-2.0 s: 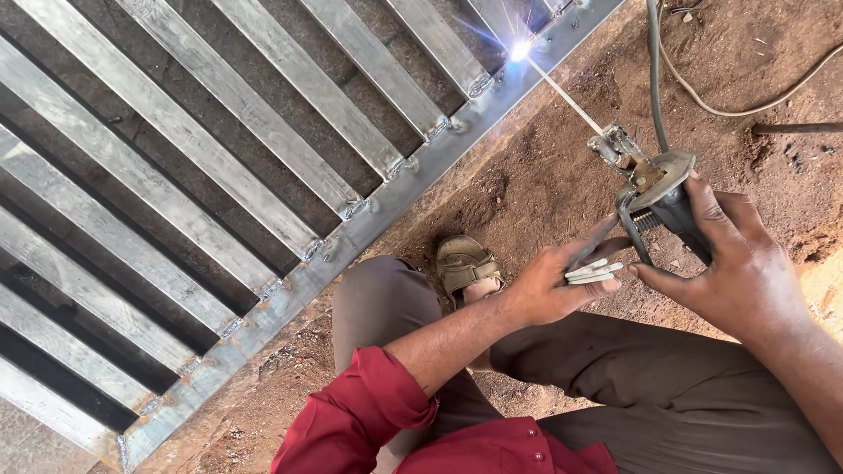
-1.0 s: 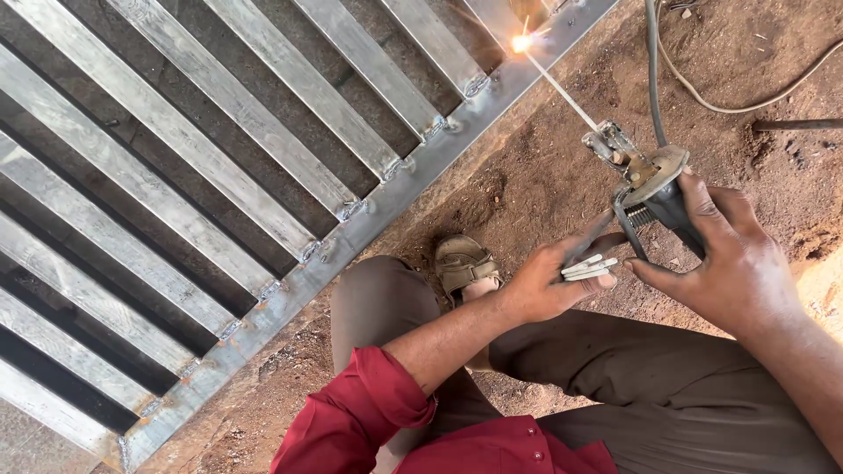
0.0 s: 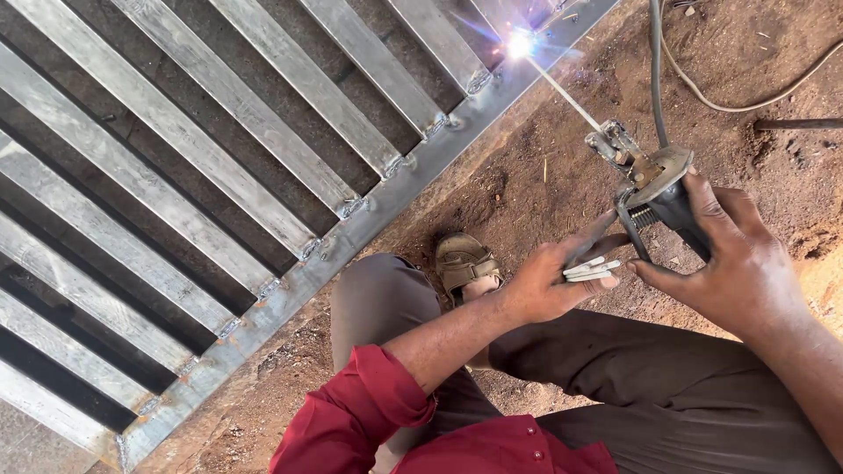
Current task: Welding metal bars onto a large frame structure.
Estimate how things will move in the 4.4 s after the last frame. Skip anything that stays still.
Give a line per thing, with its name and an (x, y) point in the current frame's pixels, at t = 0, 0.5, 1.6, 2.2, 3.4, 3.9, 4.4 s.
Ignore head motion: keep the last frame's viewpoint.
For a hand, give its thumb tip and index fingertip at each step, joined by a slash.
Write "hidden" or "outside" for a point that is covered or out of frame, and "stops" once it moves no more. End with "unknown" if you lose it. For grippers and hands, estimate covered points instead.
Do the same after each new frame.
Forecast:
welding electrode holder with rod: (661, 184) (659, 183) (656, 183) (696, 178) outside outside outside
bundle of spare welding rods: (590, 269) (588, 268) (585, 268) (591, 278) hidden outside outside
right hand: (643, 268)/(697, 173) (641, 268)/(694, 173) (639, 270)/(691, 172) (658, 256)/(758, 154) (816, 228)/outside unknown

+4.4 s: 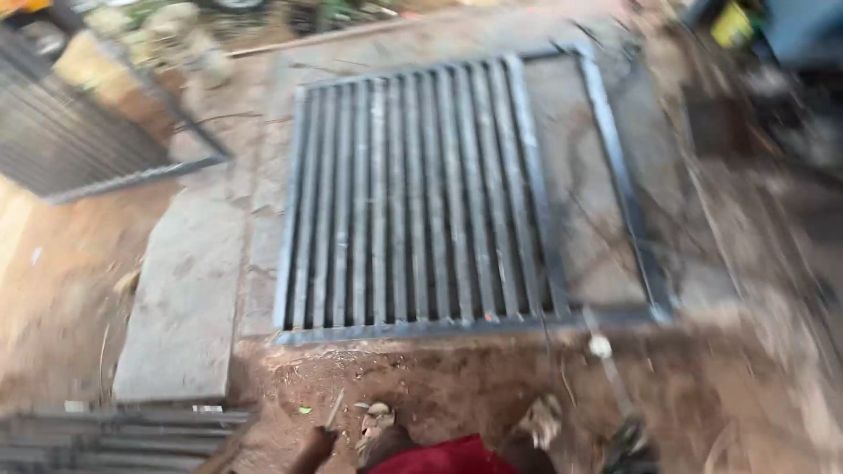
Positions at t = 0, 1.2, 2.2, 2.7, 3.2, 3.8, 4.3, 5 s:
welding electrode holder with rod: (628, 445) (558, 368) (550, 365) stops
bundle of spare welding rods: (335, 409) (507, 372) (536, 372) stops
left hand: (348, 427)/(338, 433) (522, 370)/(523, 381) (546, 371)/(537, 372) (547, 369)/(538, 369) (546, 370)/(538, 370) (546, 369)/(541, 372) (545, 370)/(539, 373) (544, 373)/(541, 380)
right hand: (657, 469)/(703, 434) (555, 393)/(570, 357) (547, 392)/(562, 355) stops

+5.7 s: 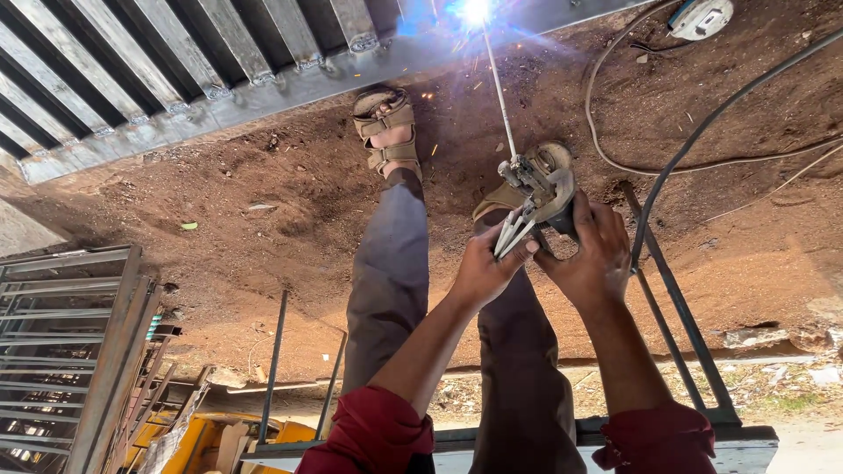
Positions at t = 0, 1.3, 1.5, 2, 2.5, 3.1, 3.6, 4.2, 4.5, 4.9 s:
left hand: (539, 246)/(524, 218) (538, 247)/(526, 228) (537, 246)/(526, 232) (537, 244)/(527, 228) (537, 244)/(525, 229) (539, 245)/(525, 229) (538, 243)/(526, 233) (535, 239)/(526, 237) (537, 240)/(524, 220) (538, 241)/(528, 231)

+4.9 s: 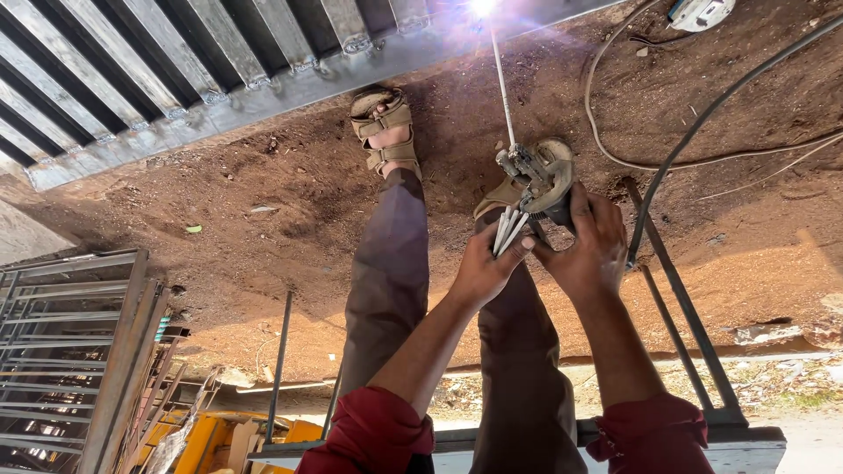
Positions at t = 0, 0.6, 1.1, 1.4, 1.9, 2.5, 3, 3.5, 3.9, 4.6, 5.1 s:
welding electrode holder with rod: (545, 184) (543, 181) (543, 181) (545, 181) (547, 181) (546, 180) (546, 179) (549, 177) (578, 173) stops
right hand: (521, 242)/(575, 176) (518, 241)/(575, 174) (521, 238)/(572, 175) (519, 239)/(574, 173) (522, 240)/(577, 174) (517, 238)/(575, 171) (519, 238)/(576, 172) (521, 234)/(582, 171) (544, 226)/(617, 171) stops

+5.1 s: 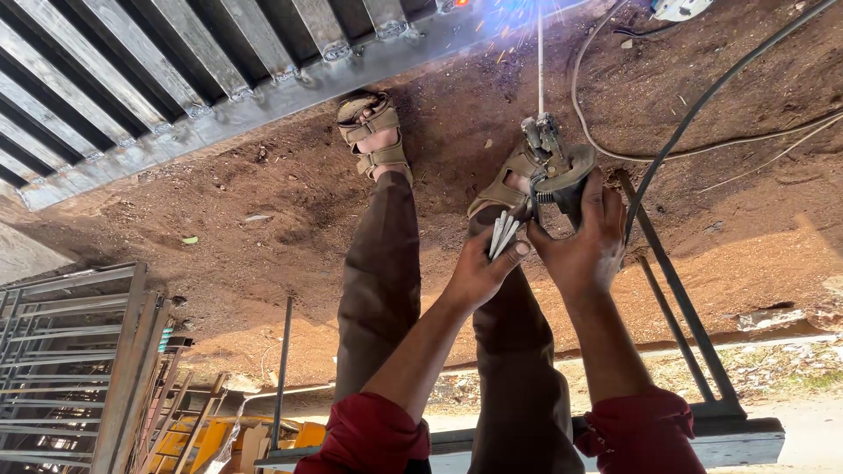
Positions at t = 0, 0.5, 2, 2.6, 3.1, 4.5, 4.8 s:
right hand: (529, 225)/(598, 165) (528, 224)/(597, 163) (526, 220)/(594, 161) (525, 220)/(591, 158) (522, 218)/(588, 153) stops

